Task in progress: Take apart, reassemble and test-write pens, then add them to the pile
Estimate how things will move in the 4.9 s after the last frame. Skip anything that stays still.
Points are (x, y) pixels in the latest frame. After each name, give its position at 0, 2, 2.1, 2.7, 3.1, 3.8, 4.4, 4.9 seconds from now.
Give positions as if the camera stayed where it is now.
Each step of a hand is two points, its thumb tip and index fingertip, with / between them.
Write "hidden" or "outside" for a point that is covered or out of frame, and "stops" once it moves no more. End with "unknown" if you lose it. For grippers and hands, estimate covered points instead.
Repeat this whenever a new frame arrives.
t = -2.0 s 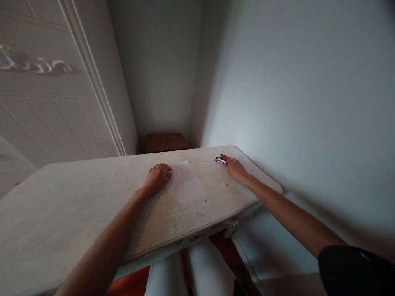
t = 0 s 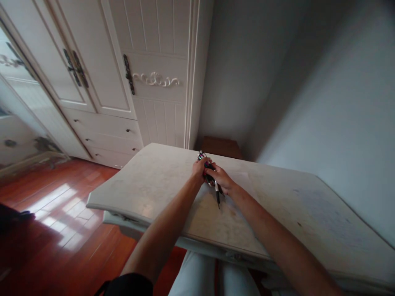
bunch of colored pens: (210, 174) (219, 180) (217, 180) (215, 179) (200, 157) (211, 161) (207, 159) (188, 160)
left hand: (210, 158)/(208, 160) (235, 176)/(225, 171) (234, 176)/(226, 172) (230, 174)/(224, 172) (207, 151)/(200, 153) (222, 160)/(212, 151) (217, 158)/(216, 155) (193, 151)/(189, 151)

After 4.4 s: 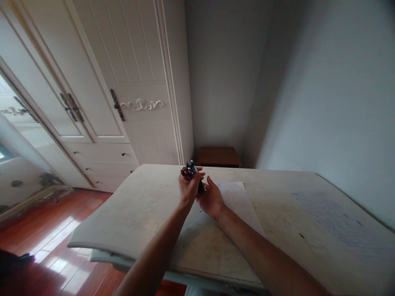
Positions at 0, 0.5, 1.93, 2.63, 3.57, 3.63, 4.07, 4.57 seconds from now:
bunch of colored pens: (193, 175) (173, 181) hidden (148, 191) (148, 191) (148, 192) (148, 191) (148, 195)
left hand: (200, 173)/(200, 170) (175, 169)/(173, 170) unknown
right hand: (207, 176)/(201, 180) (206, 176)/(194, 179) (197, 181)/(189, 187) (193, 184)/(186, 193) (188, 189)/(183, 199) (187, 190)/(183, 199) (185, 193)/(181, 203) (185, 193)/(181, 203)

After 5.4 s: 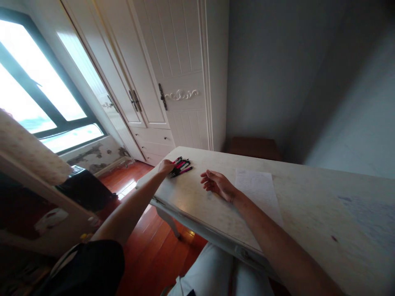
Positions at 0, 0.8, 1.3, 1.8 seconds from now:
pink pen with black grip: (175, 161) (206, 157) (224, 153) (222, 154)
left hand: (177, 165)/(175, 168) (206, 156)/(206, 160) (225, 152)/(226, 154) (222, 151)/(224, 154)
right hand: (206, 171)/(203, 177) (211, 163)/(208, 169) unknown

